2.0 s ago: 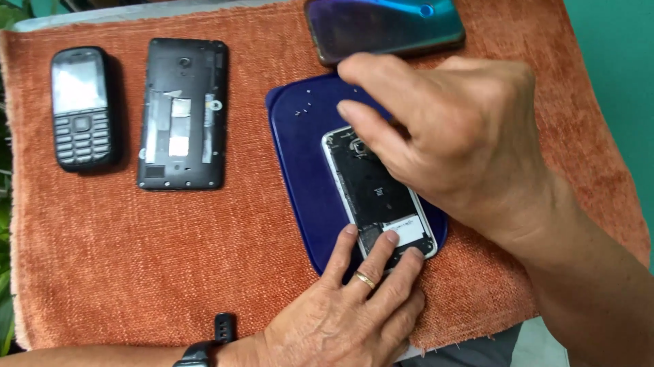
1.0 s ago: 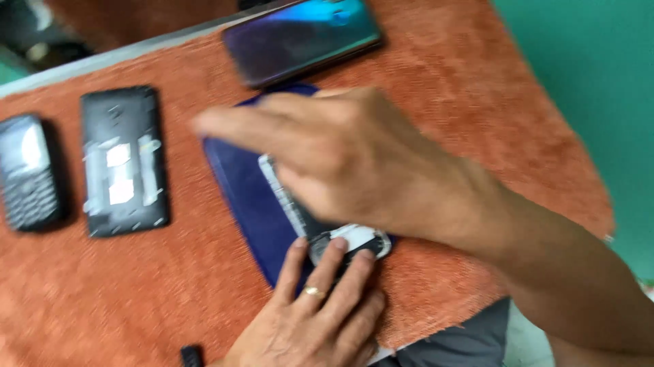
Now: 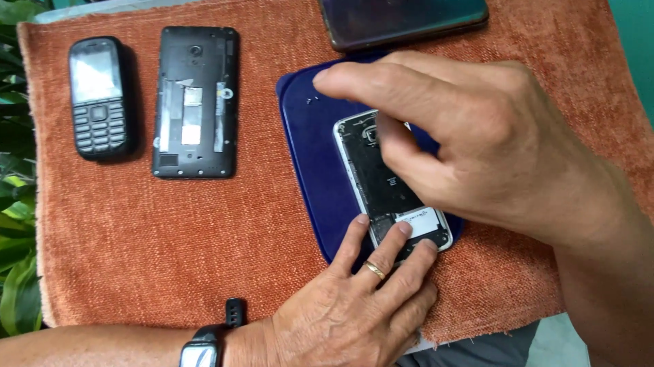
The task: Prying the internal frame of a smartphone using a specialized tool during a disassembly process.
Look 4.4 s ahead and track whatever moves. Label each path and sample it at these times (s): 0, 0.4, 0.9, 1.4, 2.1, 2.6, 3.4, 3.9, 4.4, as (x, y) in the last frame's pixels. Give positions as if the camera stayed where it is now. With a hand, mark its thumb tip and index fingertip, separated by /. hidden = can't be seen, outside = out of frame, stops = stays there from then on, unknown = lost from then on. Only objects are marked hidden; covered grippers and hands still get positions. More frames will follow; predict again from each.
left hand: (421, 328)/(438, 290) (424, 331)/(438, 291) (422, 342)/(460, 301) (422, 335)/(442, 288) (424, 324)/(434, 291) (417, 357)/(436, 289) (424, 357)/(438, 289) (432, 355)/(443, 306) (437, 360)/(475, 353)
right hand: (389, 101)/(330, 75) (380, 101)/(332, 73) (390, 86)/(360, 66) (396, 114)/(334, 81) (388, 101)/(348, 73) (381, 102)/(332, 74) (398, 98)/(343, 89) (370, 88)/(365, 67) (365, 102)/(353, 88)

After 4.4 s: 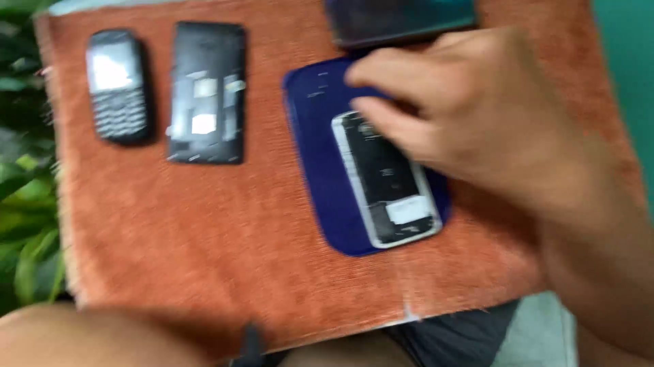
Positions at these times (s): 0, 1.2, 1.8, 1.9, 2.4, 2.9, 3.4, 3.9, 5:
left hand: (423, 327)/(457, 322) (419, 286)/(434, 268) (414, 296)/(433, 264) (411, 290)/(432, 265) (418, 335)/(443, 322) (409, 278)/(433, 259) (412, 281)/(430, 257) (412, 278)/(430, 254) (414, 286)/(429, 258)
right hand: (373, 97)/(363, 84) (393, 84)/(384, 106) (378, 89)/(380, 100) (379, 89)/(369, 92) (395, 102)/(345, 94) (376, 87)/(385, 106) (370, 89)/(350, 93) (371, 94)/(345, 92) (378, 104)/(331, 94)

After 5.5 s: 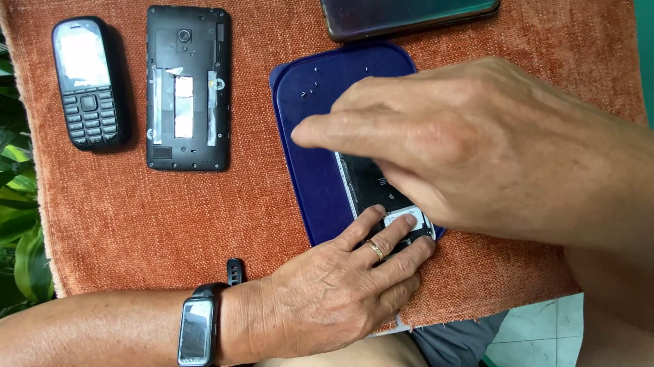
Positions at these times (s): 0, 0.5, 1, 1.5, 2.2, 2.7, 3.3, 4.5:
right hand: (365, 144)/(307, 129) (346, 130)/(315, 99) (374, 125)/(321, 111) (368, 136)/(316, 116) (355, 114)/(355, 116) (353, 114)/(337, 101) (390, 110)/(316, 104) (390, 134)/(304, 127)

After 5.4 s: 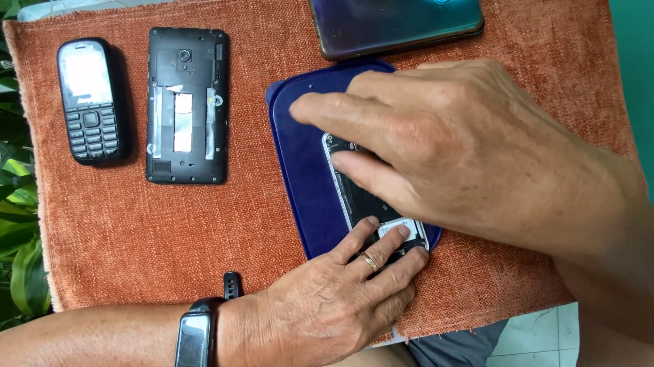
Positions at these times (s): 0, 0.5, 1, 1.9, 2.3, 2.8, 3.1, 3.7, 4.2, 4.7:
right hand: (346, 131)/(311, 116) (345, 142)/(315, 136) (358, 137)/(304, 129) (345, 142)/(346, 146) (350, 134)/(327, 136) (343, 121)/(345, 136) (337, 152)/(339, 140) (366, 152)/(296, 142) (333, 128)/(326, 127) (334, 123)/(329, 124)

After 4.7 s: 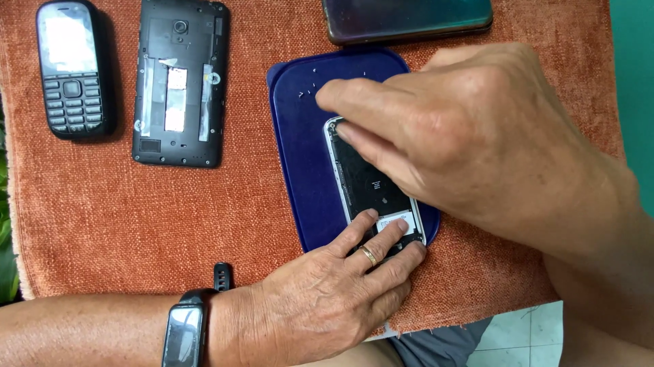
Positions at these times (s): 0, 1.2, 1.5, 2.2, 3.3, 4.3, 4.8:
gold precision screwdriver: hidden hidden hidden (400, 135) (423, 131) (425, 138) (425, 140)
left hand: (393, 311)/(411, 279) (390, 307)/(410, 277) (393, 310)/(413, 276) (385, 311)/(411, 281) (394, 313)/(415, 283) (398, 327)/(413, 283) (398, 326)/(412, 282)
right hand: (344, 108)/(339, 109) (380, 115)/(331, 114) (369, 107)/(342, 127) (396, 112)/(409, 61) (403, 112)/(414, 73) (425, 124)/(414, 62) (426, 131)/(423, 61)

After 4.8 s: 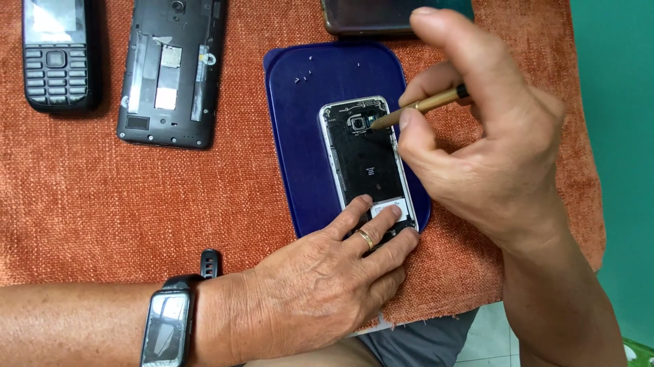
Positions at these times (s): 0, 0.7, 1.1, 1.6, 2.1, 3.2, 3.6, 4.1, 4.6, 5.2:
gold precision screwdriver: (421, 106) (413, 107) (422, 99) (399, 86) (436, 72) (447, 107) (400, 131) (386, 130) (331, 135) hidden
left hand: (392, 310)/(405, 266) (392, 301)/(407, 266) (397, 294)/(399, 268) (333, 117)/(313, 76) (319, 79)/(296, 89) (394, 278)/(399, 260) (393, 286)/(398, 249) (390, 290)/(394, 248) (390, 292)/(394, 250) (386, 297)/(395, 261)
right hand: (421, 102)/(422, 21) (418, 103)/(414, 21) (418, 90)/(437, 12) (389, 82)/(425, 6) (424, 63)/outside (438, 63)/(464, 29) (385, 101)/(403, 69) (371, 104)/(395, 65) (335, 86)/(313, 94) (340, 84)/(300, 85)

